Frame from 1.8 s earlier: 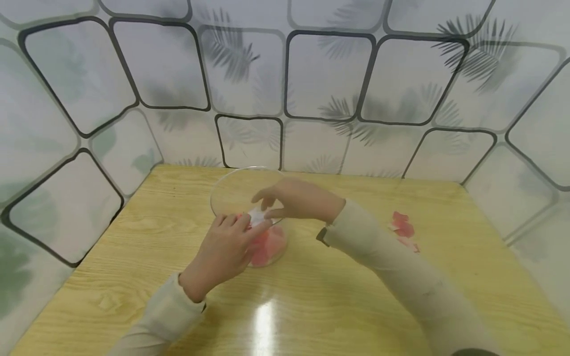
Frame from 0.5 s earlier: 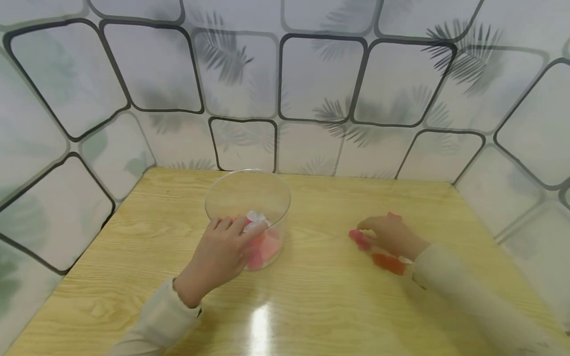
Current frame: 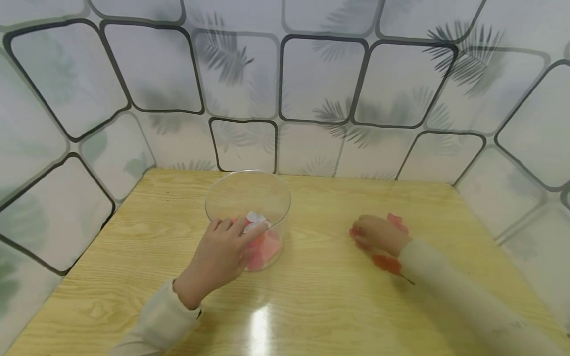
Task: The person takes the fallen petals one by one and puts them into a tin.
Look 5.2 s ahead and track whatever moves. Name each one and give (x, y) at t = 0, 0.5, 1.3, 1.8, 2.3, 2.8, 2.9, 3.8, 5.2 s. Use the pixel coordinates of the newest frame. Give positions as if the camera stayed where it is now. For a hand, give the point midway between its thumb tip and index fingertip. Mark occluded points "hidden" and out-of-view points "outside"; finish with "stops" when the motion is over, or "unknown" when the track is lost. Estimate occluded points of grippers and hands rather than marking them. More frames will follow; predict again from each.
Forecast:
dark pink petal: (354, 233) (330, 218) (272, 181) hidden hidden hidden hidden hidden hidden
dark pink petal: (362, 244) (362, 244) (362, 244) (362, 244) (362, 244) (362, 244) (361, 243) (358, 240) (302, 181)

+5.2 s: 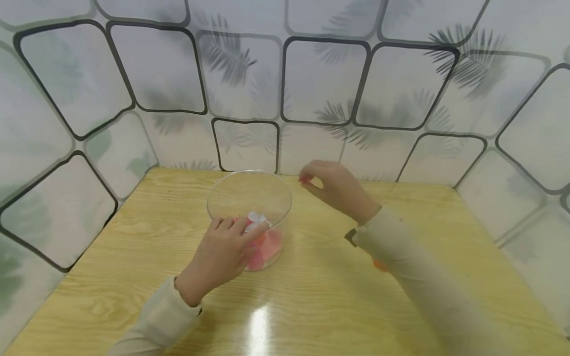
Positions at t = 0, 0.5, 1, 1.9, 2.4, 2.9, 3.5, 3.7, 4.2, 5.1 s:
coral pink petal: hidden hidden hidden (395, 236) (393, 239) (392, 234) (303, 186) (276, 190) hidden hidden
right hand: (302, 184) (259, 195) (305, 202) (394, 245) (390, 248) (391, 238) (304, 192) (277, 193) (267, 194) (396, 211)

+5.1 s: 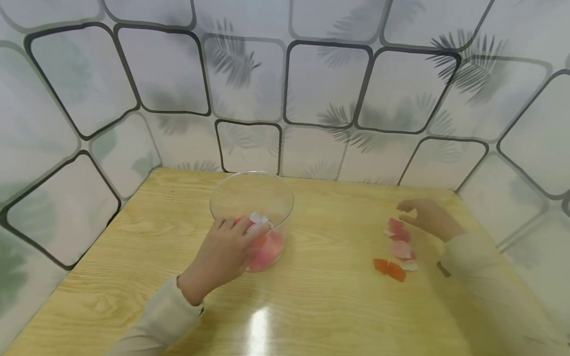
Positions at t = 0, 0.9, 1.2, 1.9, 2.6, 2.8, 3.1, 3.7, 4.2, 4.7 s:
rose pink petal: (395, 224) (399, 210) (380, 181) (265, 198) hidden hidden hidden hidden hidden hidden
pink petal: (403, 235) (403, 235) (403, 235) (403, 235) (403, 235) (403, 235) (403, 235) (405, 234) (410, 230) (341, 189)
right hand: (398, 213) (394, 213) (373, 186) (263, 193) (331, 207) (373, 217) (403, 229) (401, 234) (409, 230) (345, 190)

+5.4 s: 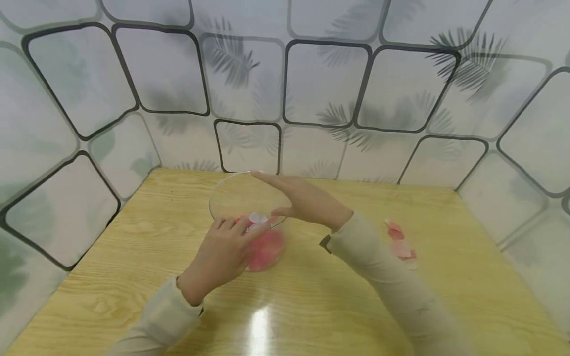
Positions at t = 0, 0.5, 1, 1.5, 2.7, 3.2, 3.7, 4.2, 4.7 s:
pink petal with white tip: (392, 225) (392, 225) (392, 225) (392, 225) (313, 173) (270, 242) stops
right hand: (262, 195) (336, 197) (390, 225) (390, 228) (321, 174) (269, 192) (346, 212) (399, 238) (401, 243)

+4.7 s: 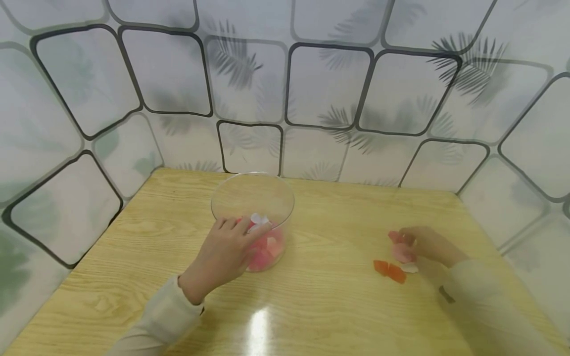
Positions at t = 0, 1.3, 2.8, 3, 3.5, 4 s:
pale pink petal: (403, 250) (303, 183) (258, 255) stops
deep pink petal: (411, 258) (411, 258) (411, 258) (407, 256) (407, 246) (339, 193)
right hand: (401, 246) (309, 178) (403, 249) (403, 254) (401, 243) (336, 195)

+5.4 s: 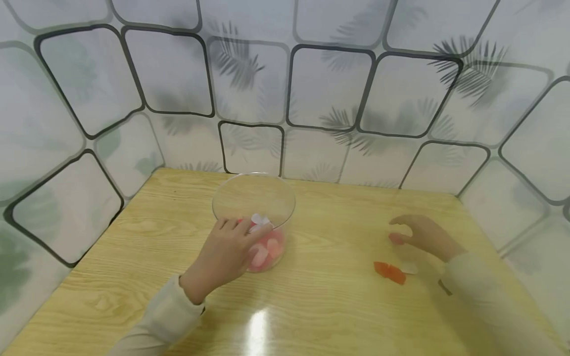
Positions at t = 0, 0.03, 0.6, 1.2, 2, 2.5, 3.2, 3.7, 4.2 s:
magenta pink petal: (395, 238) (395, 238) (397, 235) (378, 201) (246, 203) (266, 218) stops
white petal: (409, 269) (409, 269) (409, 269) (409, 269) (409, 269) (409, 269) (409, 269) (410, 268) (381, 210)
orange petal: (397, 275) (397, 275) (397, 275) (397, 275) (397, 275) (397, 275) (397, 275) (397, 275) (374, 219)
right hand: (390, 230) (391, 231) (392, 237) (373, 202) (243, 194) (282, 194) (400, 263) (409, 265) (381, 212)

